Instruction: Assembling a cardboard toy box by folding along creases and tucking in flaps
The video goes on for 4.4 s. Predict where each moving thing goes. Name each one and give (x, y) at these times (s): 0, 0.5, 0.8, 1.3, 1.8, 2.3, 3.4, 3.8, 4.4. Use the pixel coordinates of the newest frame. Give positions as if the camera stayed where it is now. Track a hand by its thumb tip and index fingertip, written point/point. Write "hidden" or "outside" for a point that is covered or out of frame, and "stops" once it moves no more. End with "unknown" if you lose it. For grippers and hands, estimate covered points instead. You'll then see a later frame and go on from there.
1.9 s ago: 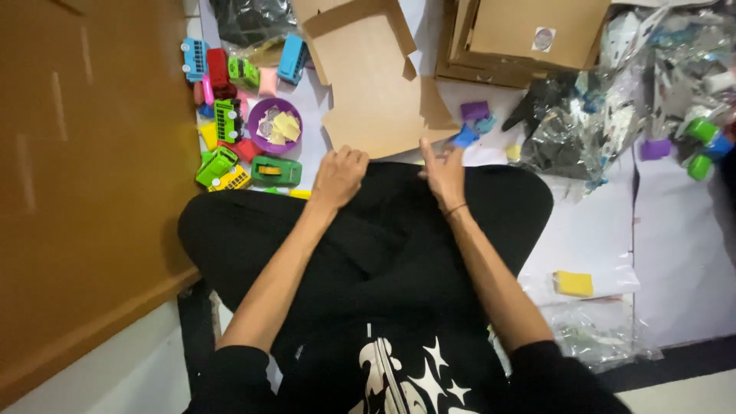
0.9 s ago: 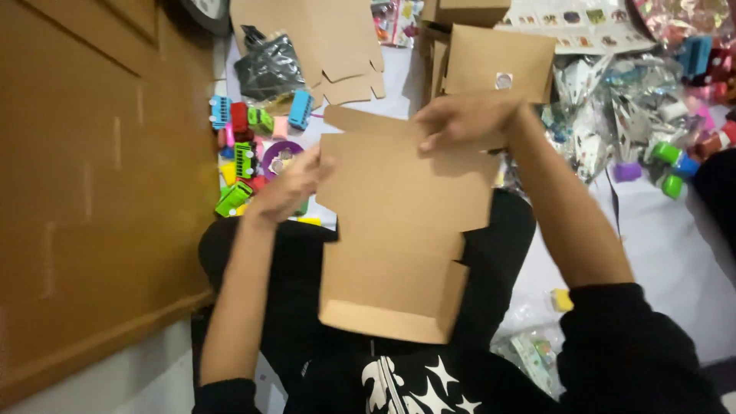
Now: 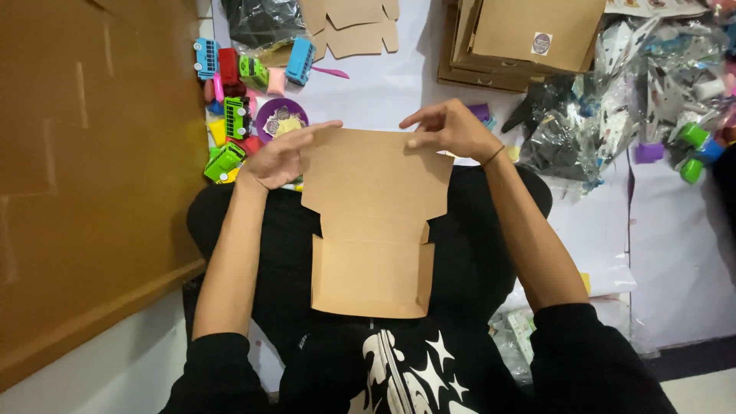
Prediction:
brown cardboard box blank: (374, 221) (367, 228) (372, 230) (375, 239) (380, 239) (382, 243) stops
left hand: (312, 132)/(337, 124) (328, 153)/(325, 150) (334, 169)/(342, 148) (327, 174)/(339, 177) (334, 165)/(327, 164) (351, 180)/(355, 175) (337, 169)/(342, 174) (344, 182)/(346, 183) (346, 183)/(341, 189)
right hand: (410, 148)/(403, 128) (436, 141)/(417, 139) (404, 161)/(402, 151) (418, 171)/(399, 174) (433, 181)/(407, 182) (408, 160)/(400, 163) (429, 181)/(413, 166) (436, 181)/(411, 180) (417, 182)/(417, 168)

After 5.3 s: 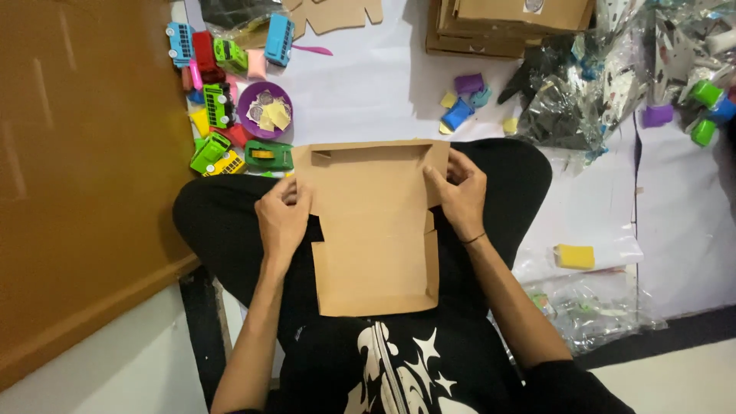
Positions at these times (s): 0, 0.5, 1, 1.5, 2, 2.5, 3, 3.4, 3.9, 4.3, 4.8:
brown cardboard box blank: (374, 227) (379, 231) (378, 228) (380, 228) (384, 231) (388, 230) (387, 229) (382, 234) (379, 231) (370, 212) (373, 217)
left hand: (311, 188)/(302, 176) (316, 182)/(322, 181) (310, 164)/(312, 138) (323, 162)/(321, 151) (339, 172)/(346, 153) (343, 172)/(352, 185) (356, 195)/(341, 200) (353, 187)/(349, 192) (352, 191)/(338, 202) (320, 183)/(325, 185) (330, 194)/(312, 186)
right hand: (421, 169)/(436, 146) (425, 175)/(434, 148) (419, 174)/(432, 128) (349, 140)/(338, 144) (343, 137)/(334, 136) (340, 167)/(323, 141) (351, 164)/(331, 143) (343, 160)/(328, 147) (351, 170)/(335, 148) (352, 144)/(358, 65) (416, 167)/(419, 151)

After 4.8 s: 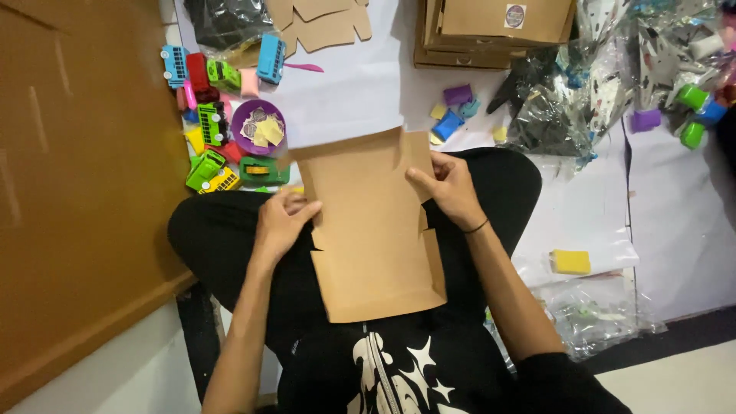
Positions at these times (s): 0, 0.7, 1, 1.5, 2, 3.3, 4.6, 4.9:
brown cardboard box blank: (368, 224) (384, 226) (377, 234) (380, 239) (373, 237) (377, 238) stops
left hand: (325, 203)/(308, 198) (393, 122)/(398, 122) (401, 128)/(409, 126) (393, 155)/(390, 155) (392, 164)/(392, 157) (395, 146)/(394, 154) (398, 173)/(392, 171) (399, 173)/(392, 171)
right hand: (406, 173)/(409, 159) (403, 178)/(396, 139) (404, 175)/(402, 150) (381, 185)/(391, 169) (385, 181)/(390, 175) (414, 155)/(410, 151) (398, 161)/(396, 163) (397, 162)/(397, 164)

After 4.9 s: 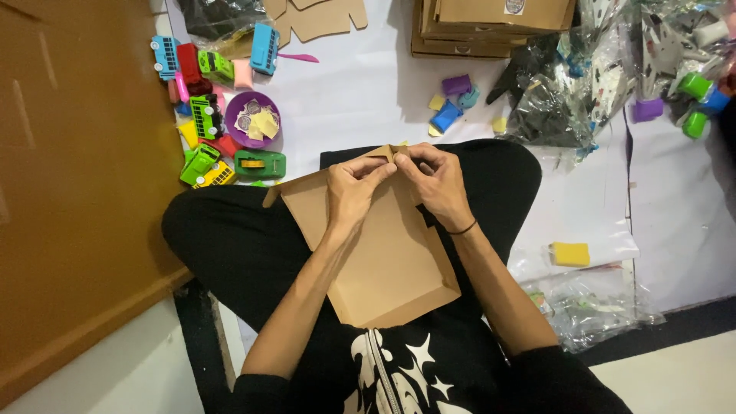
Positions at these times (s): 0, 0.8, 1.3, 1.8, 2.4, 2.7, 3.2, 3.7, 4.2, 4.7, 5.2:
left hand: (398, 167)/(391, 165) (399, 170)/(392, 169) (400, 170)/(391, 168) (402, 169)/(393, 166) (399, 169)/(393, 168) (394, 168)/(389, 167) (395, 168)/(391, 171) (391, 169)/(390, 170) (385, 173)/(384, 173) (392, 175)/(386, 175) (381, 174)/(381, 168)

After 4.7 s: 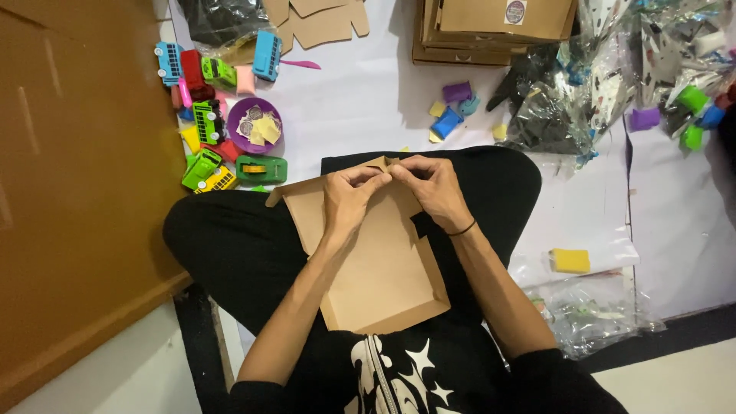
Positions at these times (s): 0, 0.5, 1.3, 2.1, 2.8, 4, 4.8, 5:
brown cardboard box blank: (369, 246) (368, 246) (367, 245) (368, 243) (365, 243) (369, 247) (369, 243) (384, 229)
left hand: (391, 179)/(386, 178) (381, 178)/(381, 172) (382, 174)/(383, 172) (380, 174)/(382, 173) (366, 167)/(366, 132) (368, 155)/(386, 150) (381, 164)/(379, 131) (315, 165)/(286, 145)
right hand: (390, 171)/(392, 175) (393, 172)/(390, 169) (384, 173)/(386, 171) (385, 163)/(387, 158) (385, 167)/(383, 151) (386, 169)/(382, 163) (405, 161)/(397, 151) (437, 152)/(435, 170)

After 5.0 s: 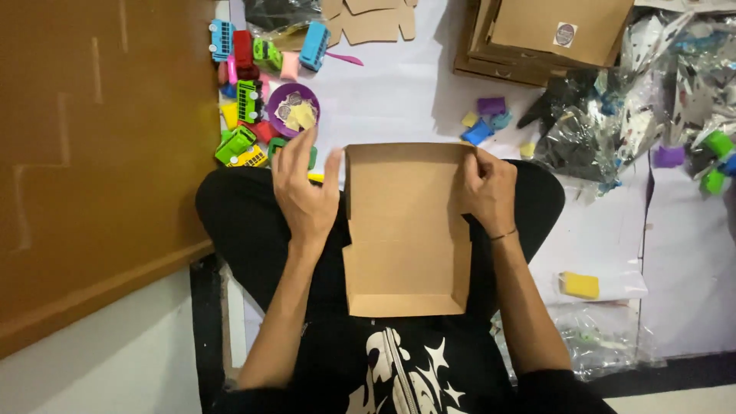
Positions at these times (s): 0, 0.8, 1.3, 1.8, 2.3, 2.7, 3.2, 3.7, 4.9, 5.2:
brown cardboard box blank: (407, 228) (405, 231) (408, 235) (413, 236) (416, 238) (414, 235) (416, 231) (422, 229) (422, 239) (422, 235)
left hand: (352, 155)/(327, 132) (366, 168)/(353, 136) (364, 168)/(362, 166) (371, 172)/(371, 170) (380, 181)/(376, 174) (374, 174)/(371, 172) (377, 157)/(372, 159) (384, 159)/(378, 159) (381, 164)/(375, 164) (383, 160)/(379, 159)
right hand: (471, 158)/(466, 176) (375, 161)/(354, 150) (374, 168)/(365, 162) (381, 171)/(391, 166) (383, 178)/(380, 177) (381, 173)/(382, 173) (388, 158)/(382, 157) (395, 159)/(389, 155) (390, 166)/(386, 163) (388, 164)/(386, 161)

